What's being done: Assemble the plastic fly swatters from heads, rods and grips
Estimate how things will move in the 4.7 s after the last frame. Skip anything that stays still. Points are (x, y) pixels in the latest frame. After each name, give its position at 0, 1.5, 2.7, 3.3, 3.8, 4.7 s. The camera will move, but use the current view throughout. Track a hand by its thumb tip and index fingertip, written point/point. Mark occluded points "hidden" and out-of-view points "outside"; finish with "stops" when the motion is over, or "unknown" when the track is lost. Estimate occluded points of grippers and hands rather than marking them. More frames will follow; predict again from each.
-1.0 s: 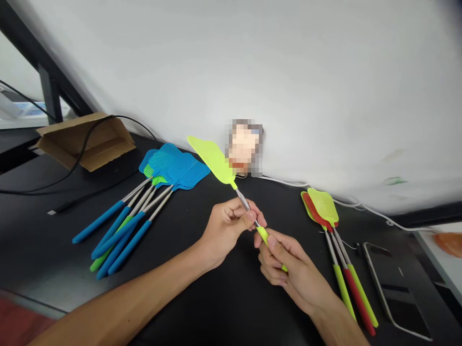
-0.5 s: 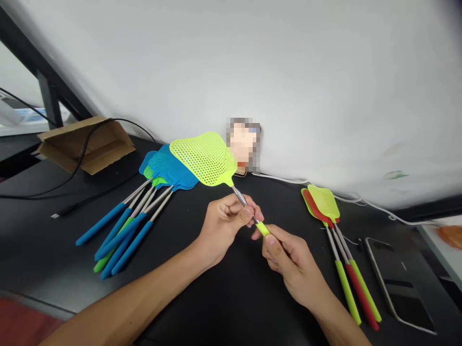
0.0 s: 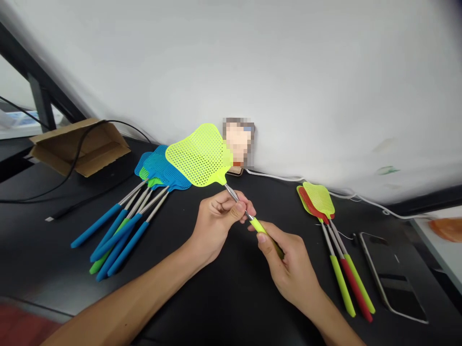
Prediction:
lime-yellow mesh swatter head: (200, 156) (248, 149) (309, 207) (315, 211) (325, 222) (341, 198)
telescopic metal rod: (239, 202) (227, 221) (264, 233) (260, 228) (266, 236) (269, 240)
lime-yellow handle grip: (266, 237) (269, 224) (274, 229) stops
left hand: (251, 203)/(248, 207) (237, 193)/(243, 185) (269, 234)/(263, 250) (265, 228)/(264, 243) (271, 237)/(267, 254) (273, 238)/(271, 258)
right hand: (258, 237)/(248, 229) (271, 223)/(271, 216) (298, 212)/(298, 230) (293, 243)/(286, 228) (292, 217)/(292, 211) (338, 205)/(321, 192)

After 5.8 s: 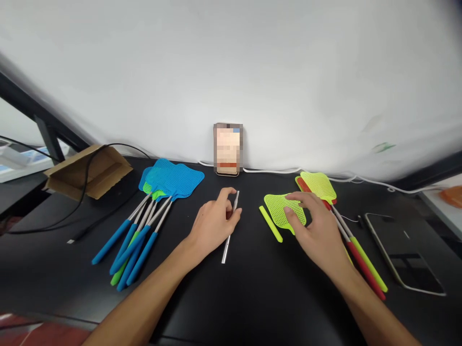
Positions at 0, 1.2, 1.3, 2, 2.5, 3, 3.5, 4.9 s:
telescopic metal rod: (230, 227) (237, 237) (237, 235) (227, 200) (223, 200) (225, 201) (224, 202) (235, 204)
lime-yellow handle grip: (271, 224) (265, 223) (264, 220) (267, 222) (270, 232) (275, 231) (275, 232) (272, 227)
left hand: (239, 210)/(238, 196) (239, 228)/(233, 234) (239, 225)/(234, 232) (228, 191)/(228, 201) (228, 192)/(224, 199) (230, 194)/(225, 200) (231, 194)/(228, 202) (239, 196)/(239, 205)
right hand: (289, 207)/(287, 200) (267, 223)/(270, 225) (267, 220)/(268, 222) (269, 225)/(264, 213) (268, 231)/(266, 223) (270, 230)/(270, 222) (272, 231)/(272, 223) (272, 226)/(270, 222)

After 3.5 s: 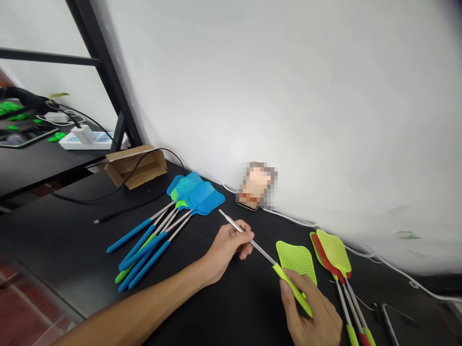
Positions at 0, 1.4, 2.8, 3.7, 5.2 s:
telescopic metal rod: (247, 236) (256, 242) (256, 248) (275, 285) (279, 286)
lime-yellow handle grip: (293, 289) (291, 283) (281, 300) (222, 310) (228, 313)
left hand: (257, 232)/(249, 237) (264, 237)/(258, 244) (269, 253)/(264, 261) (284, 283)/(274, 302) (286, 286)/(268, 304)
right hand: (285, 284)/(286, 276) (286, 279)/(286, 275) (277, 277)/(266, 293) (288, 276)/(282, 282) (302, 275)/(288, 280)

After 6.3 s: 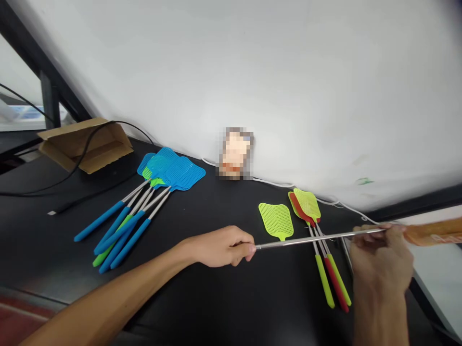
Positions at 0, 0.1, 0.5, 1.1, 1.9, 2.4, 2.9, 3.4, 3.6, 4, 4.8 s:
lime-yellow mesh swatter head: (276, 220) (276, 220) (276, 220) (274, 219) (300, 205) (305, 205) (305, 207) (299, 214) (300, 210) (311, 220) (301, 216)
telescopic metal rod: (310, 239) (307, 238) (256, 238) (241, 218) (256, 229) (262, 234) (262, 236) (261, 235) (260, 232) (259, 246) (260, 235)
lime-yellow handle grip: (207, 273) (207, 274) (205, 276) (210, 264) (218, 264) (214, 271) (212, 273) (203, 272) (212, 271) (217, 277) (222, 273)
left hand: (260, 251)/(248, 266) (261, 249)/(249, 264) (263, 235)/(254, 253) (249, 212)/(252, 222) (262, 228)/(261, 229) (265, 239)/(266, 236) (266, 240)/(271, 237) (264, 239)/(273, 234) (264, 233)/(274, 235) (265, 242)/(282, 246) (264, 237)/(272, 243)

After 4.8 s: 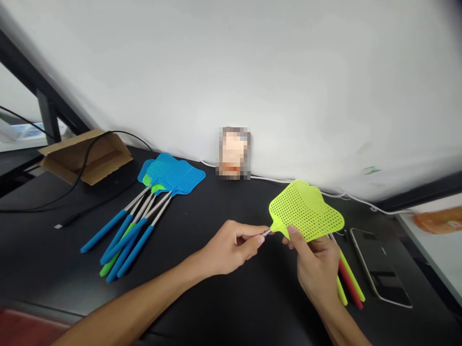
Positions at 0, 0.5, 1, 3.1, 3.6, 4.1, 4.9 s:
lime-yellow mesh swatter head: (305, 211) (258, 181) (269, 180) (313, 197) stops
telescopic metal rod: (263, 235) (246, 223) (294, 225) (321, 233) stops
lime-yellow handle grip: (225, 276) (229, 273) (307, 250) (334, 275) stops
blue mesh swatter head: (180, 176) (180, 176) (180, 176) (165, 130) (185, 143) (165, 167) (256, 151)
telescopic metal rod: (157, 207) (157, 207) (157, 207) (135, 189) (217, 192) (212, 192) (251, 211)
blue handle grip: (123, 240) (123, 240) (123, 240) hidden (246, 231) (248, 214) (250, 246)
left hand: (268, 237)/(277, 241) (253, 213)/(258, 220) (259, 220)/(266, 230) (128, 212)/(137, 203) (230, 202)/(232, 203) (228, 199)/(227, 202) (254, 221)/(261, 224)
right hand: (287, 229)/(287, 241) (266, 238)/(258, 241) (298, 249)/(296, 240) unknown

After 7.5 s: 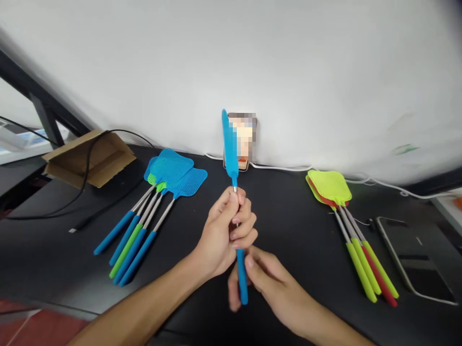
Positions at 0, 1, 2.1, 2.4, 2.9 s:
blue mesh swatter head: (230, 146) (60, 93) (293, 185) (295, 189) (297, 192)
telescopic metal rod: (237, 219) (174, 205) (253, 244) (265, 224) (263, 228)
blue handle grip: (243, 277) (262, 228) (285, 218) (285, 218) hidden
left hand: (238, 191)/(242, 205) (160, 152)/(173, 155) (275, 219)/(271, 235) (274, 222)/(270, 239) (275, 224)/(271, 239)
right hand: (249, 249)/(237, 277) (264, 231)/(265, 236) (289, 219)/(277, 203) (293, 221)/(277, 202) (301, 215)/(277, 211)

